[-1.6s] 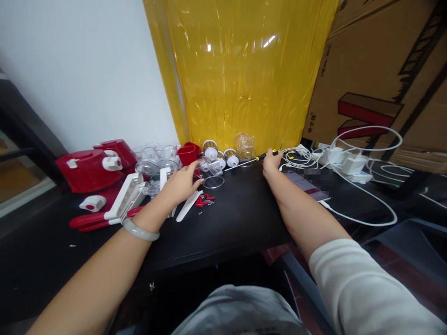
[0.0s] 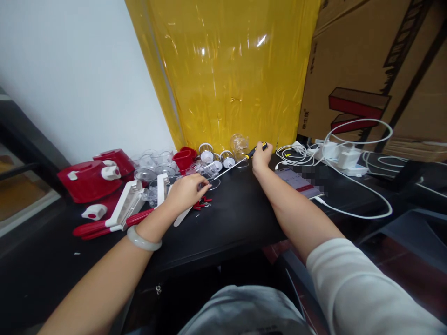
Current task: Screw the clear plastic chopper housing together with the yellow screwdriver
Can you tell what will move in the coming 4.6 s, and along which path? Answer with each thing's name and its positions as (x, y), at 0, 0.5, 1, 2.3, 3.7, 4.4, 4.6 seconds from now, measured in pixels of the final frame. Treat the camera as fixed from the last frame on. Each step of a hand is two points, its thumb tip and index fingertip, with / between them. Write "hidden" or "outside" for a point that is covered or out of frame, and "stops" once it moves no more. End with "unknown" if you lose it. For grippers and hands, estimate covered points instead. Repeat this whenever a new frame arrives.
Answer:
yellow and black screwdriver: (244, 159) (244, 168) (243, 176) (235, 183) stops
left hand: (209, 186)/(207, 187) (207, 194)/(203, 197) (206, 199)/(200, 198) (201, 178)/(197, 168) (204, 175)/(191, 150) (206, 181)/(195, 161) (205, 186)/(197, 168)

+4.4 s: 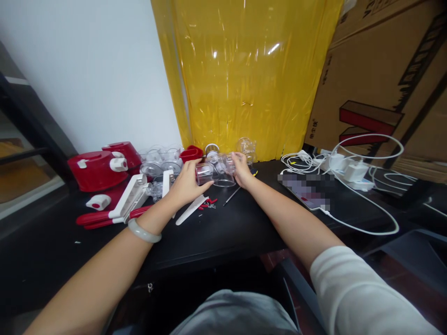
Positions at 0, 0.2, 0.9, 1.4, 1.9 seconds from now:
left hand: (211, 181)/(203, 160) (210, 185)/(203, 167) (206, 189)/(202, 175) (146, 166)/(142, 172) (153, 187)/(153, 186)
right hand: (231, 152)/(233, 153) (229, 155)/(234, 154) (229, 157)/(232, 152) (227, 154)/(229, 142) (166, 187)/(163, 168)

